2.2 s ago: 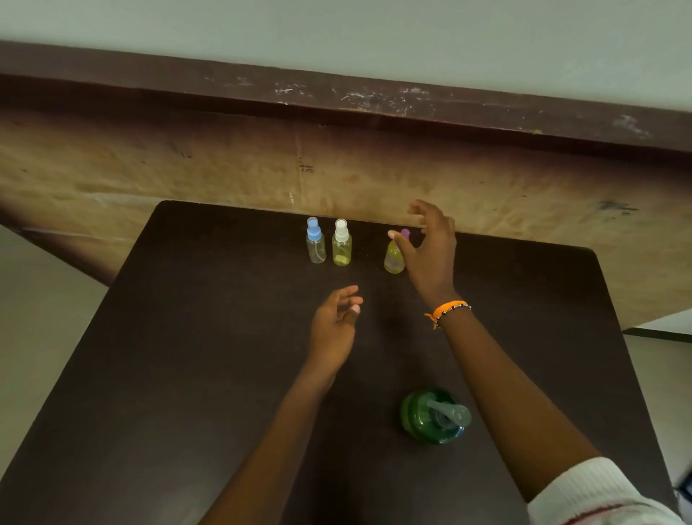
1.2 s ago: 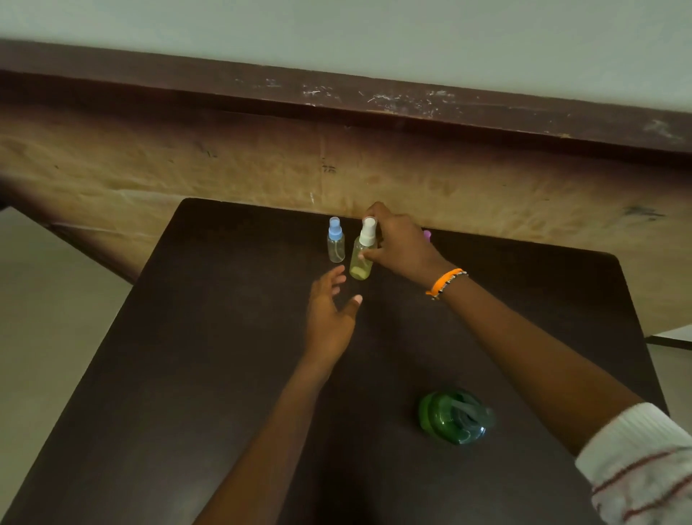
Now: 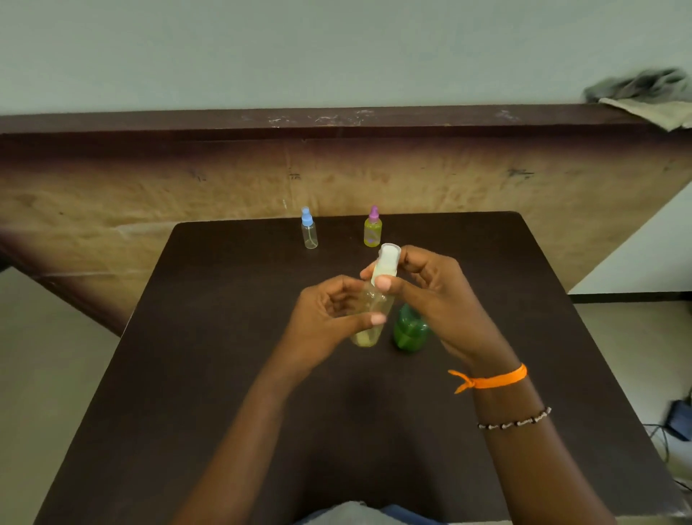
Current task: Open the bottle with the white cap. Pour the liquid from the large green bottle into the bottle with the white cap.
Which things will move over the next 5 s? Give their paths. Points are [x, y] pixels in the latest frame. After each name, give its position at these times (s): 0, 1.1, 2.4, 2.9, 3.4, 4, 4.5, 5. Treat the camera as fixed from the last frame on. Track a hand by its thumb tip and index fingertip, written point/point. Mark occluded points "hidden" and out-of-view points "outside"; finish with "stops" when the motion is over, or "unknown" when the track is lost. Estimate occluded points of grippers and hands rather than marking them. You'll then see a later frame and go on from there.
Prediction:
small clear spray bottle: [372, 316] [392, 300] [395, 325] [394, 325] [394, 326] [382, 304] [389, 298] [390, 297]
white spray cap with tube: [386, 264] [413, 225] [441, 333] [437, 338] stops
left hand: [392, 325]/[381, 291] [400, 298]/[401, 277] [402, 326]/[395, 304] [402, 329]/[394, 305] [402, 330]/[395, 306] [395, 316]/[383, 295] [400, 315]/[392, 287] [401, 314]/[396, 286]
right hand: [371, 281]/[367, 273] [412, 230]/[400, 211] [438, 332]/[439, 337] [437, 327]/[441, 344] [441, 325]/[444, 345] [412, 249]/[397, 277] [413, 257]/[393, 283] [419, 262]/[402, 286]

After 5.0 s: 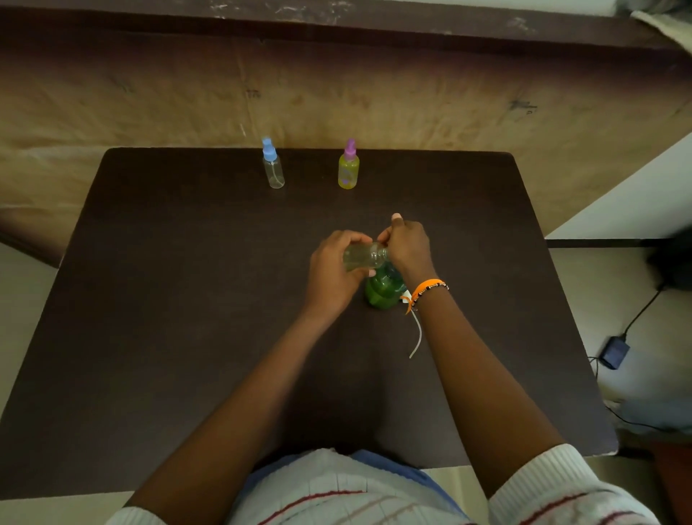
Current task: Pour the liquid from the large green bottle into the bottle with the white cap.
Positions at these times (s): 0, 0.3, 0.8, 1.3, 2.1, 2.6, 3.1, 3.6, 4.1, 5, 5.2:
right hand: [399, 213]/[378, 241] [391, 210]/[370, 245] [388, 211]/[370, 244] [388, 214]/[372, 243] [377, 217]/[367, 244] [385, 212]/[369, 242] [387, 212]/[372, 243] [389, 215]/[371, 244] [389, 217]/[373, 241] [375, 213]/[367, 241] [385, 217]/[372, 241]

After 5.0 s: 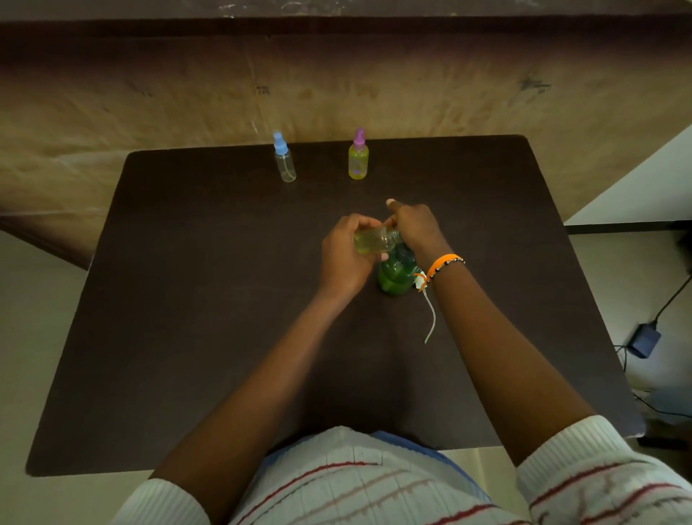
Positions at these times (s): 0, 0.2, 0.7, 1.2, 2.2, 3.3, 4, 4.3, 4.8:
right hand: [385, 198]/[378, 226] [395, 202]/[383, 226] [395, 207]/[383, 224] [392, 206]/[382, 224] [381, 208]/[380, 226] [387, 203]/[378, 227] [386, 197]/[379, 226] [399, 196]/[385, 227] [404, 194]/[388, 228]

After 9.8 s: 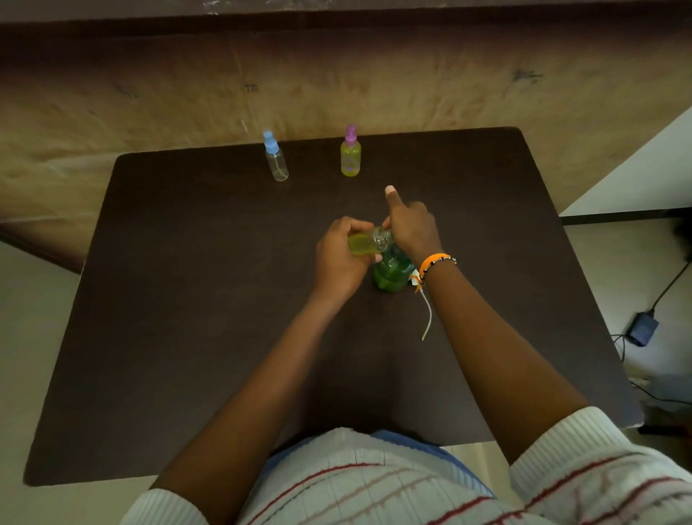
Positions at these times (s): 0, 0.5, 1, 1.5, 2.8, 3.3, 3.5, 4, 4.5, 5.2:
right hand: [386, 184]/[385, 218] [390, 184]/[383, 220] [384, 189]/[382, 219] [379, 186]/[379, 217] [400, 191]/[386, 216] [412, 188]/[402, 208] [403, 181]/[393, 208] [403, 182]/[391, 215] [400, 201]/[395, 213] [394, 202]/[389, 217]

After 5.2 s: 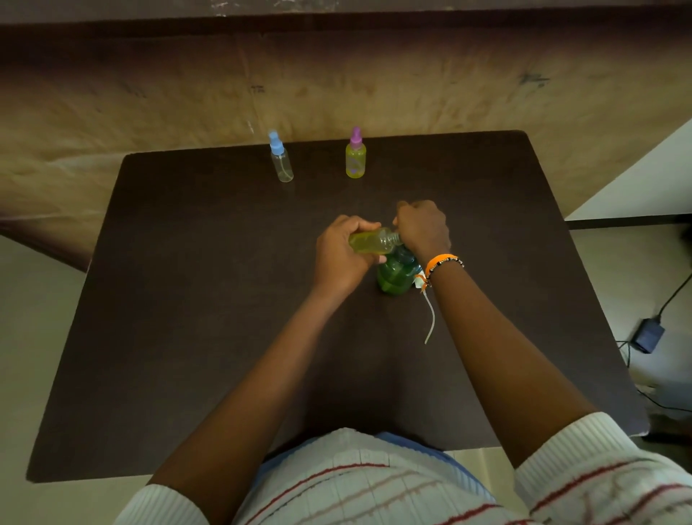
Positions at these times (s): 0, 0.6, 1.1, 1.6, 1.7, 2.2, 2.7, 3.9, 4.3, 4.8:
right hand: [399, 205]/[393, 219] [399, 204]/[393, 217] [398, 205]/[393, 219] [402, 207]/[398, 217] [399, 206]/[397, 216] [403, 202]/[401, 215] [410, 198]/[412, 206] [402, 200]/[401, 211] stops

